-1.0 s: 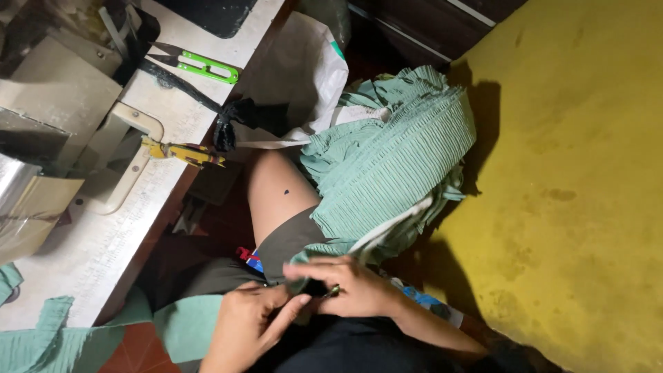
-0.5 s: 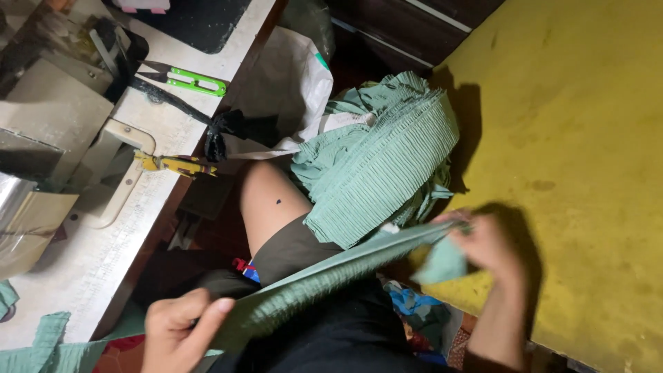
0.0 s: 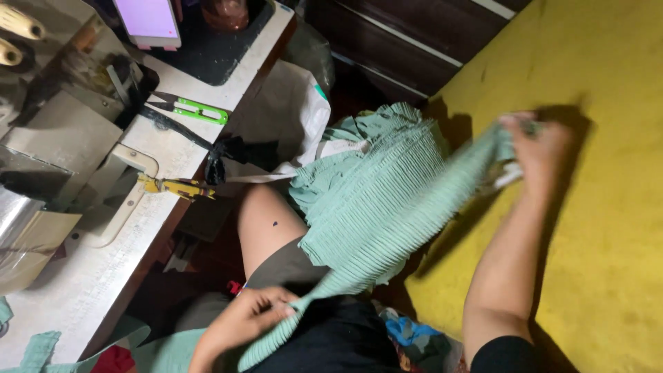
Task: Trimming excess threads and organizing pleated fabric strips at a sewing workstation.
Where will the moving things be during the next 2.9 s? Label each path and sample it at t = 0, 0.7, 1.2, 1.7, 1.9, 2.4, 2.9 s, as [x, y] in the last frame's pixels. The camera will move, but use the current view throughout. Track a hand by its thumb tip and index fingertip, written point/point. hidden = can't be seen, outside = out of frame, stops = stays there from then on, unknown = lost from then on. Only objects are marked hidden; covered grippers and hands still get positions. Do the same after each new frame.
green thread snips: hidden hidden [341, 296] [324, 280] [325, 275] [610, 218] hidden
mint green pleated fabric strip: [404, 221] [378, 196] [378, 196] [378, 196] [378, 196] [378, 196] hidden
mint green pleated fabric strip: [259, 347] [263, 312] [272, 298] [265, 306] [274, 310] [427, 261] [401, 198]
mint green pleated fabric strip: hidden outside outside outside outside [140, 329] [166, 334]
left hand: [291, 313]/[298, 309] [284, 273]/[271, 288] [279, 280]/[279, 283] [273, 279]/[273, 286] [286, 288]/[283, 294] [277, 334]/[259, 347] [266, 282]/[262, 293]
right hand: [501, 121]/[518, 129] [476, 100]/[494, 103] [335, 270]/[324, 282] [314, 254]/[312, 279] [309, 283]/[301, 266] [576, 189]/[582, 196] [483, 111]/[497, 117]

